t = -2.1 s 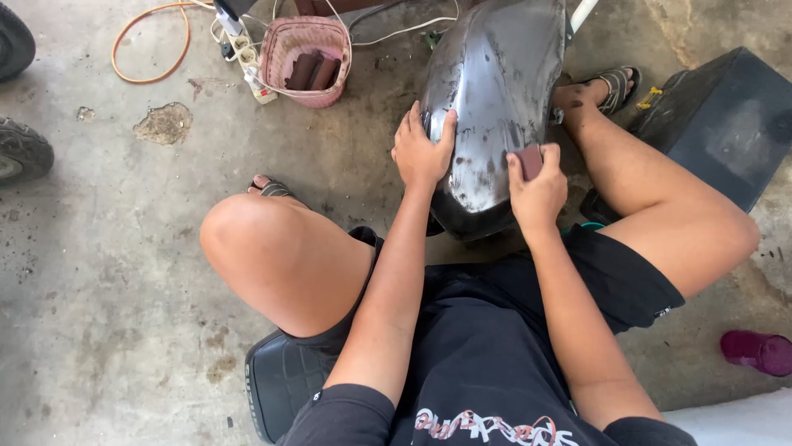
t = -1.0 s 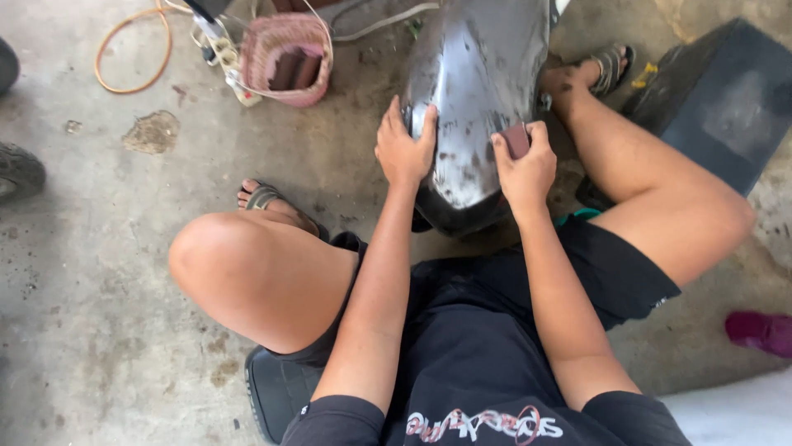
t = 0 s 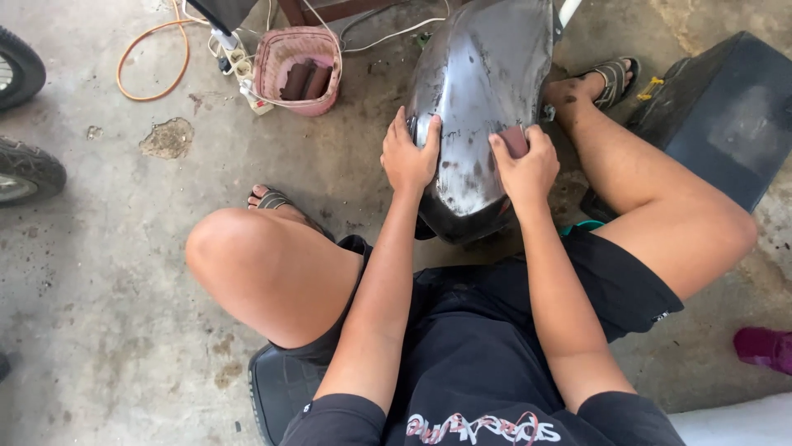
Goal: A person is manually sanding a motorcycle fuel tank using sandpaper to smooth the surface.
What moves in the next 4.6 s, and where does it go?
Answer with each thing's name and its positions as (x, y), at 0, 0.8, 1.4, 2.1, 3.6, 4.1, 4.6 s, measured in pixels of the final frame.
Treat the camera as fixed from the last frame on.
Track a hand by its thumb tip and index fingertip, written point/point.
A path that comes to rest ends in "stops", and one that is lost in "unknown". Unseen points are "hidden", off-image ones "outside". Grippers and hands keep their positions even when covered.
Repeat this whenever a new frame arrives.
reddish-brown folded sandpaper: (514, 141) (525, 136) (522, 168) (524, 168) (510, 128) (508, 106) (510, 115)
right hand: (489, 141)/(520, 139) (504, 133)/(528, 138) (505, 161)/(528, 163) (507, 160)/(529, 157) (484, 121)/(521, 119) (485, 99)/(513, 104) (487, 107)/(512, 116)

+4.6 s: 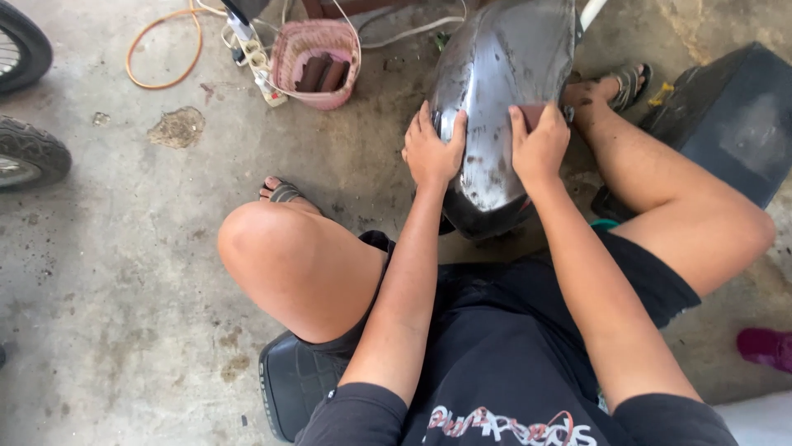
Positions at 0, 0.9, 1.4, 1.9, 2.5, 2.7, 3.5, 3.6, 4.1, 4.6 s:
reddish-brown folded sandpaper: (532, 115) (528, 141) (525, 132) (523, 105) (528, 105) (529, 116) (526, 115) (530, 132) (528, 123) (532, 110)
right hand: (510, 107)/(534, 116) (508, 135)/(535, 133) (506, 129)/(532, 128) (506, 102)/(533, 97) (506, 98)/(534, 110) (510, 107)/(532, 121) (507, 107)/(539, 105) (511, 127)/(544, 121) (507, 116)/(537, 116) (516, 103)/(543, 105)

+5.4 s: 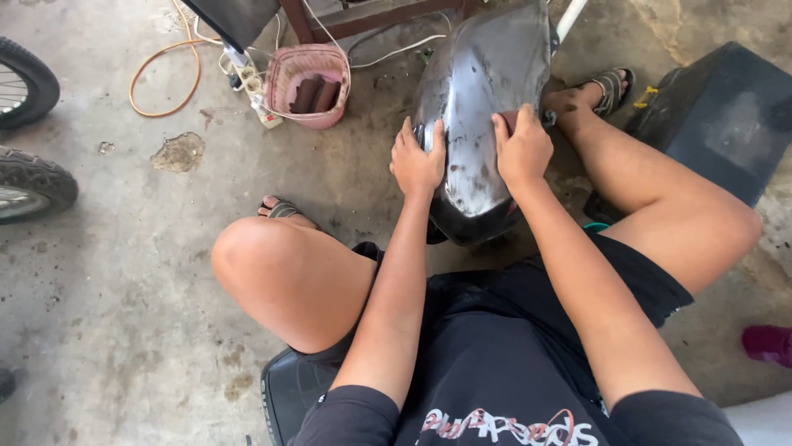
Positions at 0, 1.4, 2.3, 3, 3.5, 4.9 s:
reddish-brown folded sandpaper: (509, 120) (517, 146) (513, 133) (514, 136) (515, 140) (551, 112)
right hand: (491, 117)/(516, 117) (499, 141)/(528, 135) (495, 129)/(523, 122) (496, 133)/(522, 130) (497, 137)/(525, 133) (548, 102)/(588, 90)

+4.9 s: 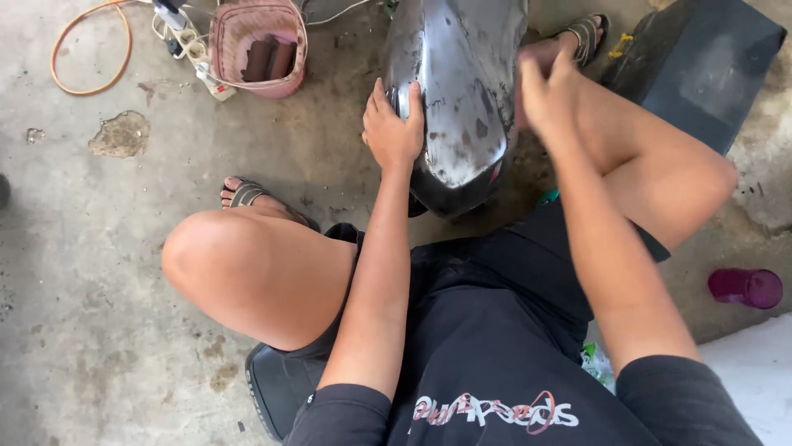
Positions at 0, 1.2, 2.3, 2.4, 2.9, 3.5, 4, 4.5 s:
reddish-brown folded sandpaper: (532, 68) (502, 111) (508, 122) (506, 106) (514, 128) (512, 127) (513, 110) (517, 128)
left hand: (413, 87)/(378, 81) (418, 87)/(379, 84) (419, 87)/(381, 84) (418, 86)/(381, 83) (417, 88)/(380, 83) (439, 79)/(400, 58) (447, 84)/(407, 58) (439, 77)/(405, 52)
right hand: (529, 57)/(570, 42) (486, 128)/(500, 107) (487, 122)/(506, 115) (484, 104)/(502, 99) (487, 126)/(490, 121) (477, 125)/(489, 117) (478, 108)/(493, 101) (484, 123)/(493, 120)

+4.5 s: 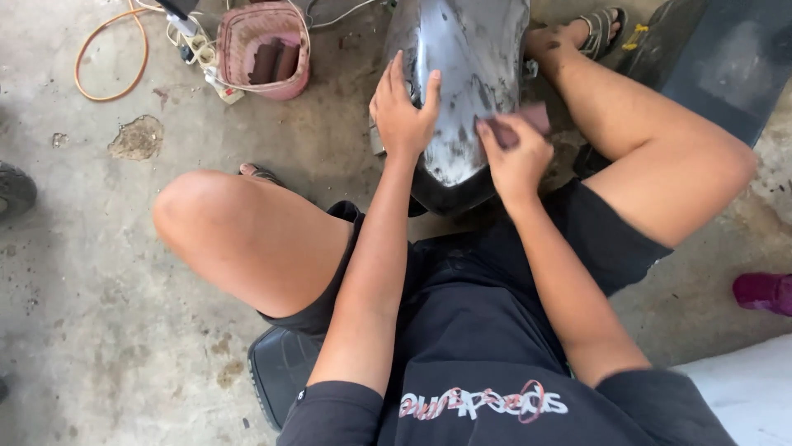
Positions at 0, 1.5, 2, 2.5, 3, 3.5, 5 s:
reddish-brown folded sandpaper: (516, 125) (507, 119) (505, 112) (500, 93) (504, 101) (507, 126) (511, 112)
right hand: (481, 121)/(491, 118) (478, 134)/(508, 107) (476, 130)/(506, 97) (471, 109)/(499, 80) (474, 117)/(502, 92) (476, 143)/(505, 123) (473, 123)/(505, 103)

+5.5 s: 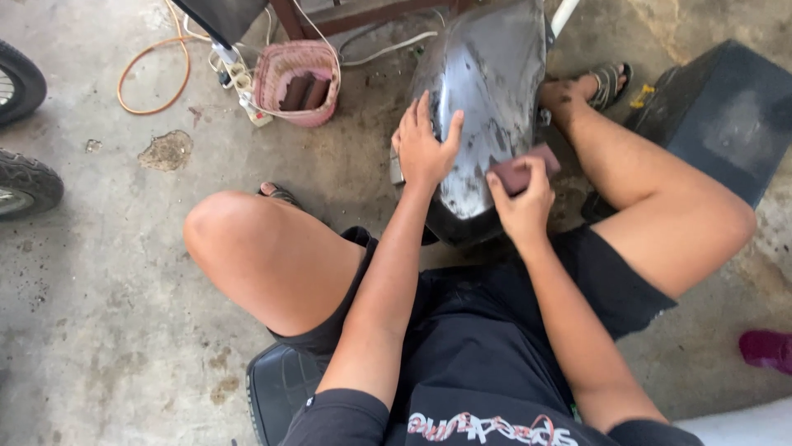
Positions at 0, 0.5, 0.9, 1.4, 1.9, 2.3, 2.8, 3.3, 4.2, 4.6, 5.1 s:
reddish-brown folded sandpaper: (523, 168) (527, 150) (527, 149) (534, 173) (532, 147) (531, 145) (536, 169) (534, 168) (526, 141) (527, 141) (529, 171)
right hand: (488, 178)/(516, 166) (495, 153)/(517, 153) (497, 150)/(518, 153) (504, 173)/(526, 179) (500, 147)/(520, 154) (499, 144)/(521, 153) (504, 168)/(524, 175) (503, 167)/(521, 177) (495, 138)/(512, 154) (496, 140)/(513, 154) (500, 170)/(516, 186)

